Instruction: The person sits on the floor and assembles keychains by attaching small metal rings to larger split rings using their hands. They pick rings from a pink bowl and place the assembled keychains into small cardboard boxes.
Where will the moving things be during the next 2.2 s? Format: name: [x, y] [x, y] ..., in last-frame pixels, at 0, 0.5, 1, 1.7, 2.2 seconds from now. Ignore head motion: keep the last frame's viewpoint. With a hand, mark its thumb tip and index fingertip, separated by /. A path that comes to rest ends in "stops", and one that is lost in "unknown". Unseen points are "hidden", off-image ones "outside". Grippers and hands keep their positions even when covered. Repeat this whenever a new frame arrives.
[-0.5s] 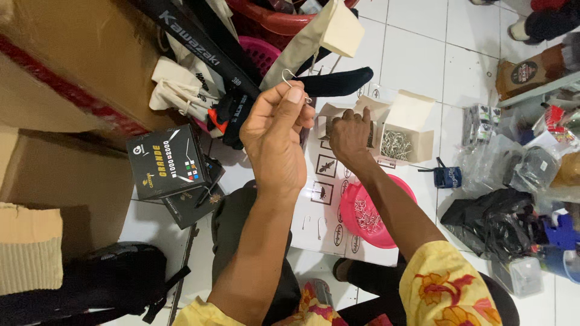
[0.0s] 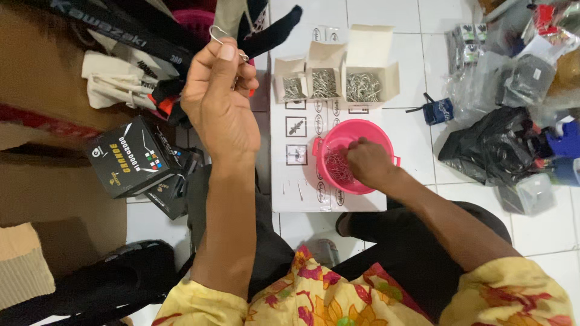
large silver metal hook: [222, 36] [264, 45] [353, 121] [380, 136] [367, 126]
small silver wire piece: hidden hidden [375, 144] [389, 144] [369, 143]
left hand: [227, 51]/[231, 46] [270, 59]/[269, 55] [357, 117]/[355, 114] [385, 146]/[381, 142] [370, 134]/[369, 131]
right hand: [354, 161]/[342, 150] [353, 161]/[345, 159] [379, 142]/[376, 146] [395, 141]/[392, 147] [390, 149]/[384, 146]

